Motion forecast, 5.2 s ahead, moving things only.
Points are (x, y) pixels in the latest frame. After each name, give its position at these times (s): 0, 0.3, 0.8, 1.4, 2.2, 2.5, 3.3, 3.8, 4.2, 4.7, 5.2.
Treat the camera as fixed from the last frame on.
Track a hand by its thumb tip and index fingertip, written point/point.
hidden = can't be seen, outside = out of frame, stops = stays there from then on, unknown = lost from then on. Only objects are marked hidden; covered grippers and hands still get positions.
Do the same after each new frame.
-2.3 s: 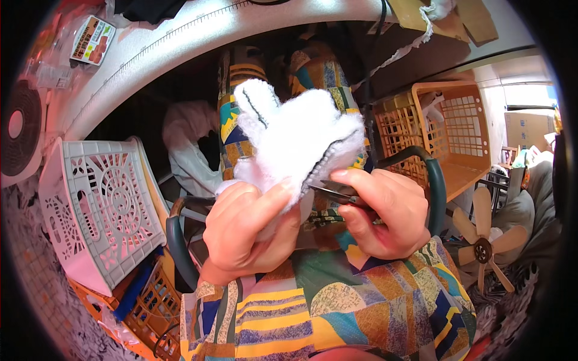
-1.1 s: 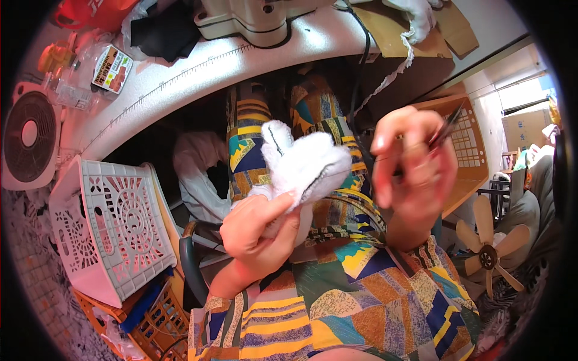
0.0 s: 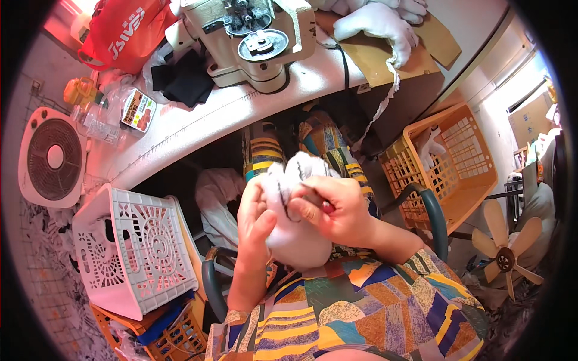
white fleece glove with black lining: (296, 217) (292, 216) (272, 206) (264, 206) (282, 208) (287, 205) (260, 202) (269, 200) (284, 201) (280, 202) (278, 200)
black and red thread snips on a cord: (323, 206) (329, 206) (328, 210) (327, 215) (498, 133) (473, 141) (525, 192) (313, 198) (360, 145) (516, 155) (346, 196)
left hand: (269, 205)/(275, 185) (277, 191)/(278, 174) (224, 175)/(226, 166) (222, 176)/(235, 179) (267, 209)/(270, 198) (276, 204)/(274, 183) (222, 179)/(225, 169) (236, 180)/(243, 167) (301, 199)/(283, 177) (268, 200)/(271, 186) (256, 194)/(253, 174)
right hand: (291, 209)/(298, 194) (292, 207)/(300, 198) (495, 209)/(489, 217) (291, 232)/(301, 191) (524, 113)/(514, 131) (419, 139)/(426, 131) (550, 197)/(540, 205) (296, 201)/(296, 180) (334, 158)/(330, 161) (525, 135)/(513, 151) (315, 200)/(317, 194)

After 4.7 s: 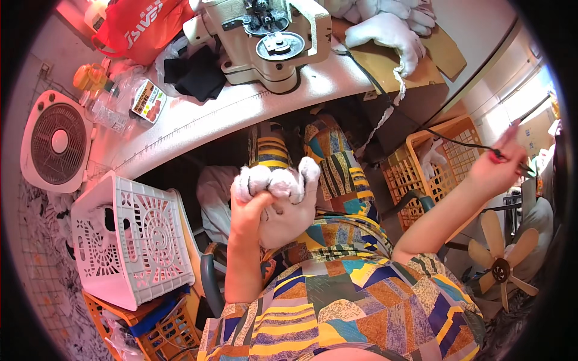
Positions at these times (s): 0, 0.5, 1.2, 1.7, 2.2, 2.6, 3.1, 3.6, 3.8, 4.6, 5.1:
white fleece glove with black lining: (284, 200) (282, 198) (264, 196) (276, 197) (270, 203) (276, 199) (278, 200) (274, 180) (273, 154) (223, 121) (319, 117)
black and red thread snips on a cord: (513, 162) (348, 196) (487, 167) (348, 169) (512, 172) (486, 166) (401, 197) hidden hidden hidden hidden
left hand: (271, 198)/(275, 184) (261, 191)/(258, 172) (226, 177)/(227, 160) (250, 180)/(249, 162) (270, 189)/(272, 180) (270, 174)/(263, 159) (298, 197)/(293, 185) (276, 164)/(270, 153) (271, 151)/(259, 141) (230, 132)/(211, 123) (286, 133)/(286, 115)
right hand: (522, 144)/(510, 159) (319, 198)/(321, 192) (467, 157)/(460, 155) (329, 176)/(325, 166) (526, 158)/(517, 168) (486, 149)/(481, 157) (423, 165)/(416, 164) (485, 149)/(493, 135) (356, 157)/(364, 112) (231, 130)/(230, 125) (294, 138)/(298, 98)

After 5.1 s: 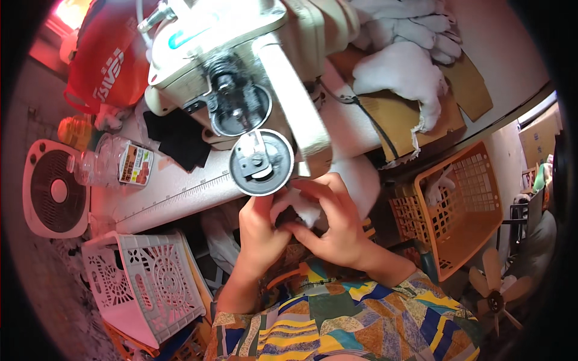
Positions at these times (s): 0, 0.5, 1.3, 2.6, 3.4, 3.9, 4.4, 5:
white fleece glove with black lining: (321, 199) (286, 228) (298, 229) (312, 207) (279, 210) (270, 214) (257, 216) (284, 198)
left hand: (285, 211)/(285, 193) (274, 224)/(269, 210) (260, 226)/(259, 203) (304, 237)/(307, 224) (269, 199)/(269, 197) (255, 217)/(266, 217) (253, 215)/(254, 212) (252, 162)/(247, 157)
right hand: (292, 225)/(296, 185) (290, 224)/(282, 206) (305, 204)/(299, 181) (316, 181)/(318, 162) (288, 216)/(290, 202) (281, 227)/(275, 219) (266, 243)/(267, 223) (285, 175)/(281, 150)

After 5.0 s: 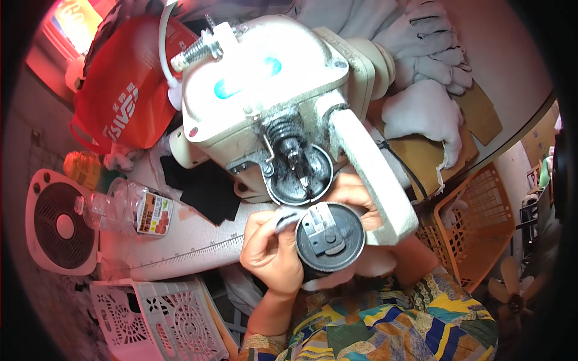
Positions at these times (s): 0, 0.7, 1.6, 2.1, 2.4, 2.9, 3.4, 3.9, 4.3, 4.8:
white fleece glove with black lining: (330, 253) (351, 257) (342, 269) (323, 277) (323, 277) (320, 278) (294, 247) (299, 245) (297, 229) (294, 226)
left hand: (295, 219)/(289, 213) (274, 222)/(290, 215) (306, 223)/(295, 210) (300, 221)/(293, 208) (310, 220)/(300, 208) (304, 225)/(296, 217) (307, 221)/(304, 218) (319, 226)/(315, 217) (307, 213)/(299, 209) (292, 225)/(292, 220)
right hand: (329, 229)/(322, 204) (321, 209)/(316, 192) (331, 218)/(323, 202) (309, 236)/(309, 214) (307, 248)/(304, 222) (304, 263)/(297, 230) (295, 276)/(292, 240) (296, 276)/(302, 261) (295, 276)/(299, 259) (282, 291)/(283, 256)

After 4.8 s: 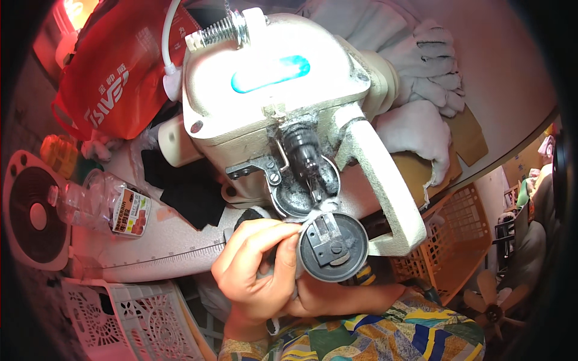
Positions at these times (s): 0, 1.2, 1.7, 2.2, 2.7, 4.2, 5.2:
white fleece glove with black lining: (284, 236) (281, 223) (287, 254) (267, 259) (287, 256) (269, 295) (265, 287)
left hand: (288, 236)/(289, 231) (289, 236)/(284, 234) (246, 251)/(246, 255) (247, 244)/(239, 233) (254, 224)/(266, 212) (232, 274)/(243, 278) (130, 300)/(156, 203)
right hand: (267, 301)/(269, 266) (267, 300)/(266, 258) (308, 295)/(294, 304) (294, 276)/(284, 255) (320, 284)/(310, 273) (245, 284)/(254, 274) (257, 262)/(259, 258)

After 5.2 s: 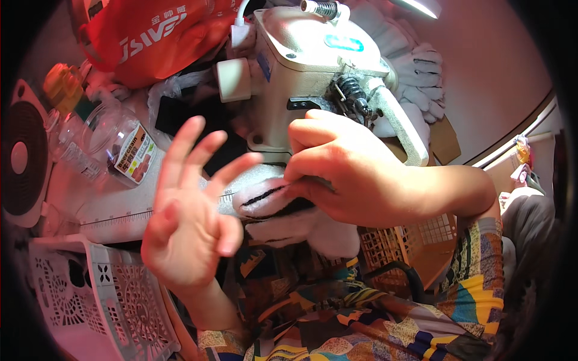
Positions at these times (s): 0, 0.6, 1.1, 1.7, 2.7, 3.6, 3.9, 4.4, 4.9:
white fleece glove with black lining: (298, 215) (313, 205) (315, 209) (328, 213) (320, 185) (353, 170) (317, 167) (326, 173) (321, 170)
left hand: (165, 203)/(198, 123) (284, 189)/(290, 164) (295, 187)/(299, 165) (302, 180)/(302, 163) (316, 167)/(324, 153) (321, 154)/(310, 145) (313, 188)/(292, 156) (320, 165)/(314, 162) (313, 164)/(312, 164)
right hand: (292, 189)/(299, 182) (332, 163)/(329, 157) (327, 180)/(338, 172) (329, 169)/(338, 160) (308, 238)/(307, 219) (393, 175)/(394, 167) (392, 167)/(389, 134) (342, 185)/(336, 164) (325, 168)/(332, 152)

